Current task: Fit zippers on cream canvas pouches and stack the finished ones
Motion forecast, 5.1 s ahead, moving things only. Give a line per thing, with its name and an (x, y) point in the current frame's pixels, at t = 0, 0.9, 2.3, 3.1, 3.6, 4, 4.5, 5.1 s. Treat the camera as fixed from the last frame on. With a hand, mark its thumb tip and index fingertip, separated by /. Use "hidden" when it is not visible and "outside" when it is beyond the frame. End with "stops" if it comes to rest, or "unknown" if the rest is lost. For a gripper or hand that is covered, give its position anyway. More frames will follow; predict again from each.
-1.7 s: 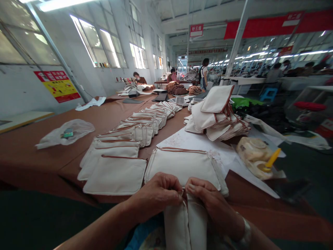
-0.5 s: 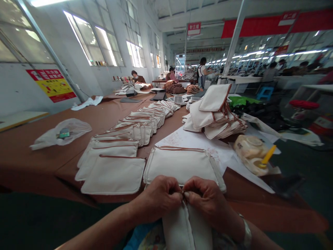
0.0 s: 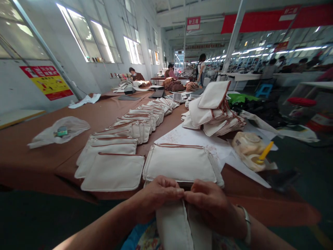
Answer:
cream canvas pouch with brown zipper: (183, 224) (187, 222) (208, 95) stops
cream canvas pouch with brown zipper: (180, 164) (180, 164) (180, 164) (177, 162) (181, 169) (163, 183) (113, 219) (164, 225)
cream canvas pouch with brown strap: hidden hidden hidden hidden (188, 154) (177, 163) (175, 162) (178, 163)
left hand: (186, 193)/(181, 201) (187, 197)/(182, 200) (162, 179)/(164, 168) (197, 147)/(196, 148) (182, 157)/(182, 162) unknown
right hand: (194, 202)/(183, 202) (194, 192)/(198, 201) (213, 119)/(213, 120) (210, 158)/(206, 155) (200, 141)/(195, 140) (185, 153)/(184, 149) (181, 155)/(180, 148) (178, 196)/(177, 201)

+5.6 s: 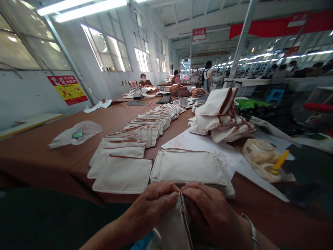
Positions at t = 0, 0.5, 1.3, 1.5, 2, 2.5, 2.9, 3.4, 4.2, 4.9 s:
cream canvas pouch with brown zipper: (174, 224) (177, 221) (180, 220) (181, 220) (178, 223) (178, 228) (184, 228) (185, 225) (188, 225) (194, 219)
left hand: (181, 196)/(181, 207) (182, 198)/(178, 209) (182, 200)/(178, 209) (179, 198)/(178, 208) (177, 198)/(174, 207) (181, 197)/(175, 206) (183, 203)/(179, 210) (186, 202)/(179, 210) (183, 204)/(184, 206) (183, 203)/(179, 209)
right hand: (191, 205)/(181, 200) (188, 192)/(189, 198) (183, 189)/(186, 197) (182, 186)/(188, 196) (183, 197)/(181, 199) (190, 210)/(180, 209) (193, 192)/(196, 208) (191, 188)/(194, 208) (193, 201)/(197, 208) (204, 189)/(210, 199)

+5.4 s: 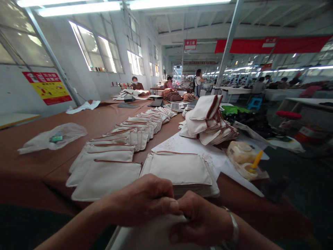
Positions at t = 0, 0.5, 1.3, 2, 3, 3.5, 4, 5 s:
cream canvas pouch with brown zipper: (156, 235) (174, 235) (181, 223) (181, 219) (183, 224) (184, 226) (185, 230) (183, 241)
left hand: (179, 208)/(168, 214) (175, 241)/(173, 215) (180, 201)/(178, 202) (180, 198)/(178, 201) (187, 202)/(178, 204) (176, 202)/(179, 208) (181, 206)/(179, 210) (188, 214)/(186, 224)
right hand: outside/(178, 239) (193, 222)/(184, 207) (187, 196)/(189, 209) (186, 188)/(190, 201) (185, 197)/(190, 205) (185, 200)/(183, 202) (186, 203)/(185, 205) (195, 220)/(190, 223)

